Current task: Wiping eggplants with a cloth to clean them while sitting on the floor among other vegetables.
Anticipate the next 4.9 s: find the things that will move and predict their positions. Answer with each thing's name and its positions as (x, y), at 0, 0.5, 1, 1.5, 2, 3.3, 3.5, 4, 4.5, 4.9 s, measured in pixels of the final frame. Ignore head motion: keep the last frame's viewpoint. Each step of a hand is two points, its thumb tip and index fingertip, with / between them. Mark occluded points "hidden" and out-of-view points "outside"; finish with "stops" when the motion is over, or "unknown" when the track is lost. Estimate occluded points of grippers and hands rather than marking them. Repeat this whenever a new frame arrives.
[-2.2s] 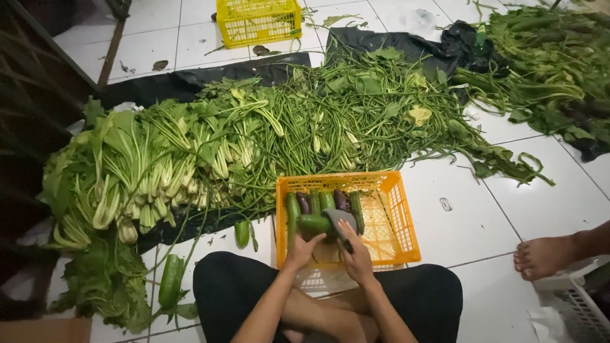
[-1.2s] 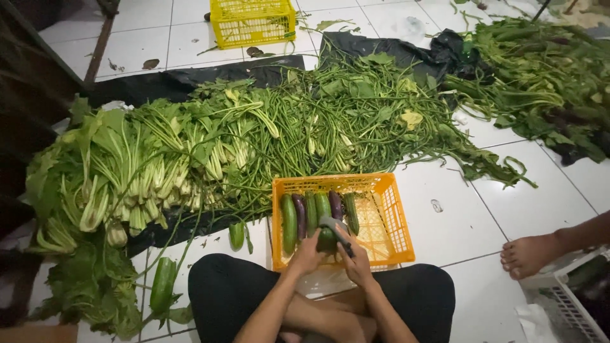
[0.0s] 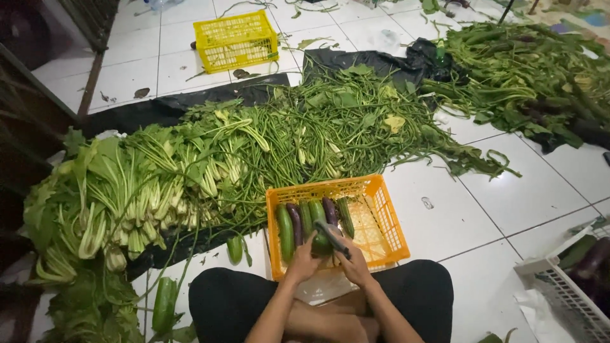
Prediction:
green eggplant: (322, 244) (320, 245) (323, 247) (323, 247) (320, 231) (318, 243) (315, 229) (314, 238) (316, 240) (317, 248)
gray cloth: (333, 237) (330, 238) (332, 237) (333, 237) (343, 240) (337, 203) (337, 211) (322, 229) (327, 233) (321, 235)
left hand: (326, 256)/(318, 230) (326, 258)/(319, 237) (323, 261)/(323, 238) (326, 262)/(325, 240) (323, 248)/(328, 223) (325, 238)/(316, 224) (321, 238)/(314, 217) (323, 249)/(317, 233) (324, 252)/(313, 225) (313, 258)/(315, 244)
right hand: (335, 250)/(330, 233) (332, 250)/(330, 236) (333, 245)/(328, 236) (333, 245)/(329, 235) (347, 233)/(344, 235) (365, 188)/(361, 189) (337, 231)/(335, 233) (322, 242)/(320, 226) (328, 241)/(324, 231) (320, 249)/(314, 233)

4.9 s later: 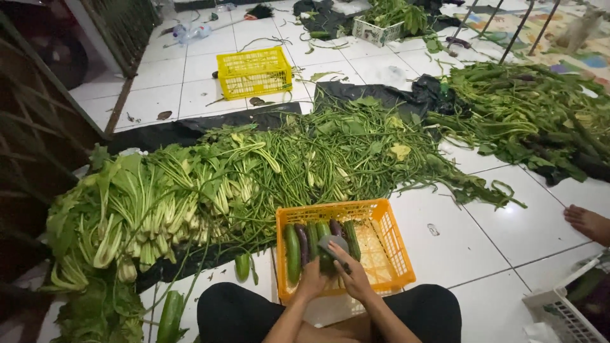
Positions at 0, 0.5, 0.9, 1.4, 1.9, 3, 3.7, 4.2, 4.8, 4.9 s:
green eggplant: (328, 264) (326, 252) (320, 253) (319, 249) (322, 252) (325, 255) stops
left hand: (324, 274)/(326, 260) (330, 266)/(307, 232) (329, 262)/(301, 233) (329, 262)/(312, 238) (329, 263)/(322, 244) (332, 269)/(321, 247) (334, 267)/(329, 257) (330, 271)/(326, 261) (331, 269)/(331, 259) (332, 266)/(332, 257)
right hand: (333, 263)/(327, 248) (342, 255)/(345, 275) (336, 255)/(331, 244) (337, 268)/(330, 239) (337, 259)/(331, 240) (339, 253)/(334, 241) (339, 255)/(332, 241) (334, 264)/(329, 247) (336, 257)/(331, 245) (338, 255)/(333, 244)

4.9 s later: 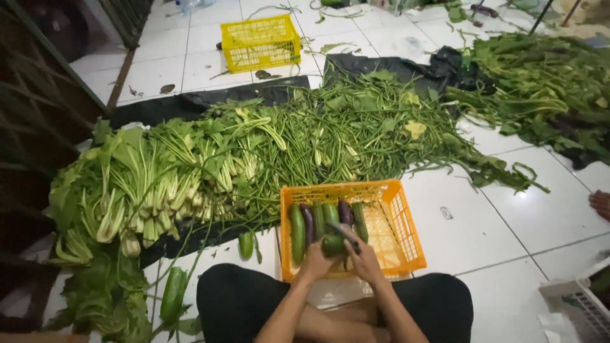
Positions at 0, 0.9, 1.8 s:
right hand: (346, 242)/(341, 230) (342, 240)/(339, 247) (343, 247)/(339, 235)

